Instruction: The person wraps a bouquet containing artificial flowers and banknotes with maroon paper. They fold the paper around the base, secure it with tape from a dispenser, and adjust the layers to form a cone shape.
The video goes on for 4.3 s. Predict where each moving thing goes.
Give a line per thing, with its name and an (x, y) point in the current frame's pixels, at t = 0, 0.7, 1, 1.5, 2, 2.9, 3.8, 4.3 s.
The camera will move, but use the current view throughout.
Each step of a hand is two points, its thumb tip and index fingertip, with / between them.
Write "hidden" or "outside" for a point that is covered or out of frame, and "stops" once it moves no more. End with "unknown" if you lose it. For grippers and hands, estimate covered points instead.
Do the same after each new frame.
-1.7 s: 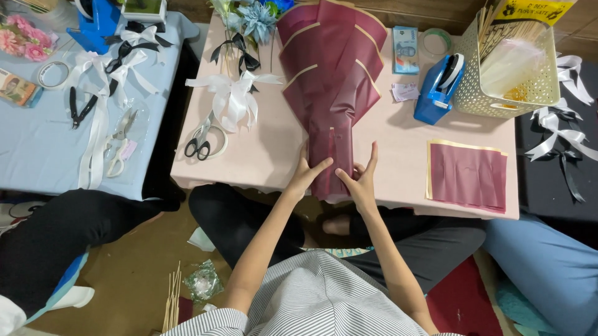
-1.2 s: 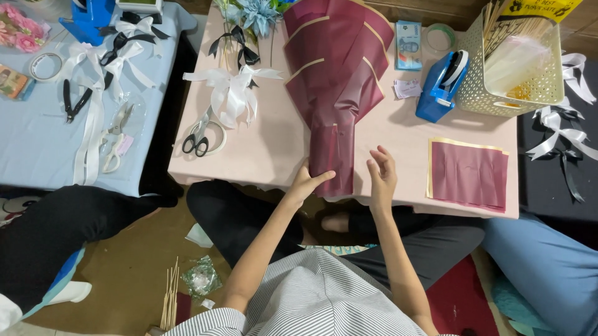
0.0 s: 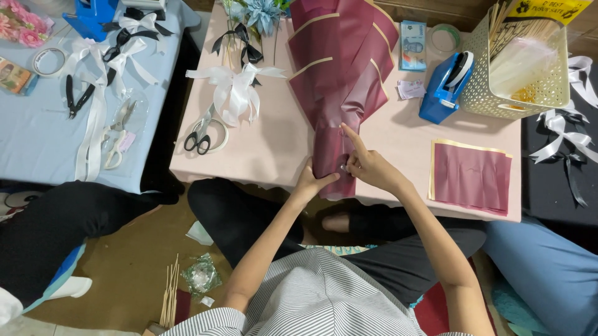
maroon-wrapped bouquet of flowers and banknotes: (338, 90) (339, 88) (340, 88) (340, 88) (336, 77) (375, 85) (350, 102) (342, 99)
left hand: (345, 173)/(325, 155) (346, 174)/(322, 154) (345, 175)/(322, 155) (344, 175)/(325, 156) (341, 175)/(320, 151) (322, 155)/(322, 141) (338, 161)/(328, 140) (335, 157)/(326, 140)
right hand: (350, 171)/(342, 128) (348, 170)/(339, 124) (348, 171)/(346, 124) (349, 170)/(369, 125) (362, 170)/(361, 162) (349, 162)/(349, 151) (358, 134)/(353, 134) (361, 162)/(361, 147)

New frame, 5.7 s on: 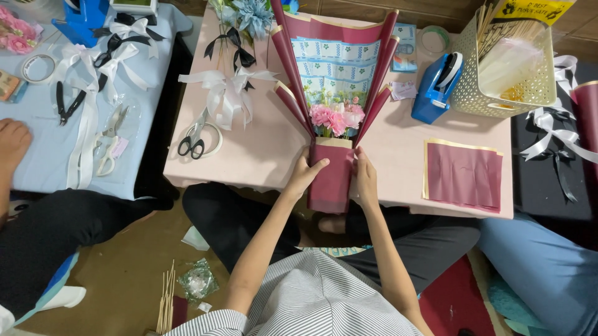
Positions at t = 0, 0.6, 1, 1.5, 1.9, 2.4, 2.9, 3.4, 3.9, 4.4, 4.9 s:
maroon-wrapped bouquet of flowers and banknotes: (335, 103) (332, 106) (332, 105) (331, 104) (330, 104) (331, 103) (344, 93) (329, 99) (330, 105) stops
left hand: (333, 158)/(323, 145) (306, 144)/(293, 136) (315, 156)/(306, 142) (318, 157)/(308, 139) (318, 157)/(301, 134) (317, 158)/(308, 134) (324, 150)/(312, 120) (293, 104)/(301, 100) (289, 103)/(300, 101) (286, 101)/(300, 101) (284, 102)/(301, 104)
right hand: (362, 154)/(358, 148) (359, 163)/(356, 151) (344, 163)/(350, 146) (345, 160)/(349, 143) (346, 159)/(353, 142) (343, 155)/(349, 137) (352, 158)/(366, 136) (341, 169)/(354, 141) (339, 171)/(354, 144) (338, 172)/(353, 144) (341, 171)/(359, 142)

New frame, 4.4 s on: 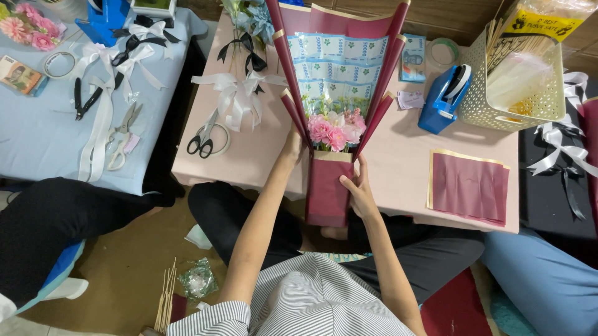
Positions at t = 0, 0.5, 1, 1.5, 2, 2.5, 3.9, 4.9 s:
maroon-wrapped bouquet of flowers and banknotes: (336, 112) (338, 111) (339, 111) (345, 109) (341, 110) (327, 120) (343, 112) (331, 116)
left hand: (294, 105)/(308, 105) (292, 106)/(309, 109) (281, 102)/(298, 96) (335, 147)/(319, 124) (331, 152)/(315, 120) (263, 104)/(277, 106) (314, 120)/(304, 105) (297, 101)/(289, 93)
right hand: (342, 176)/(358, 150) (345, 176)/(364, 148) (349, 167)/(362, 142) (349, 163)/(360, 144) (344, 167)/(357, 144) (338, 175)/(350, 150) (344, 170)/(356, 146) (334, 172)/(351, 147)

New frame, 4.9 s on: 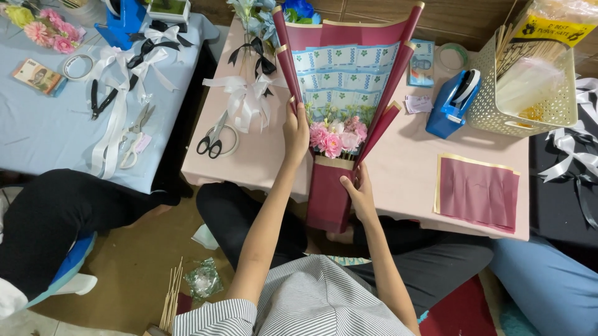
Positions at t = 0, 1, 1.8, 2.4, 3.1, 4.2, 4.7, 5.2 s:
maroon-wrapped bouquet of flowers and banknotes: (339, 119) (345, 117) (350, 116) (351, 117) (355, 117) stops
left hand: (305, 104)/(298, 96) (318, 77)/(283, 62) (325, 128)/(316, 118) (325, 119)/(316, 111) (337, 127)/(331, 117) (336, 136)/(335, 124) (337, 138)/(334, 122) (336, 130)/(335, 118)
right hand: (340, 174)/(358, 150) (345, 167)/(359, 149) (351, 167)/(359, 150) (350, 167)/(359, 149) (367, 156)/(357, 158) (365, 156)/(353, 162) (362, 160)/(361, 149) (362, 160)/(362, 150)

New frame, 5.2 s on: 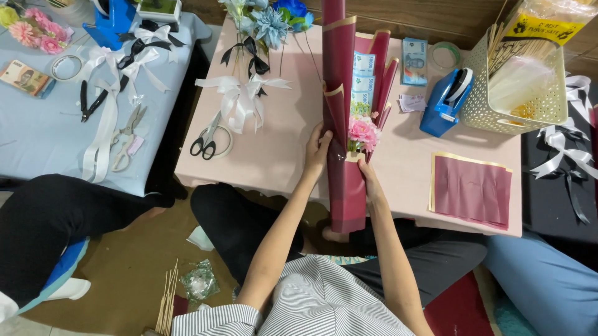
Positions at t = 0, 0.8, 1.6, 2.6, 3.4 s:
maroon-wrapped bouquet of flowers and banknotes: (353, 114) (339, 117) (331, 119) (336, 115) (338, 114)
left hand: (330, 129)/(329, 117) (305, 112)/(306, 106) (268, 70)/(271, 72) (312, 112)/(303, 105) (323, 153)/(312, 135)
right hand: (358, 159)/(358, 148) (345, 162)/(352, 145) (336, 164)/(353, 143) (339, 146)/(353, 146) (350, 163)/(363, 146)

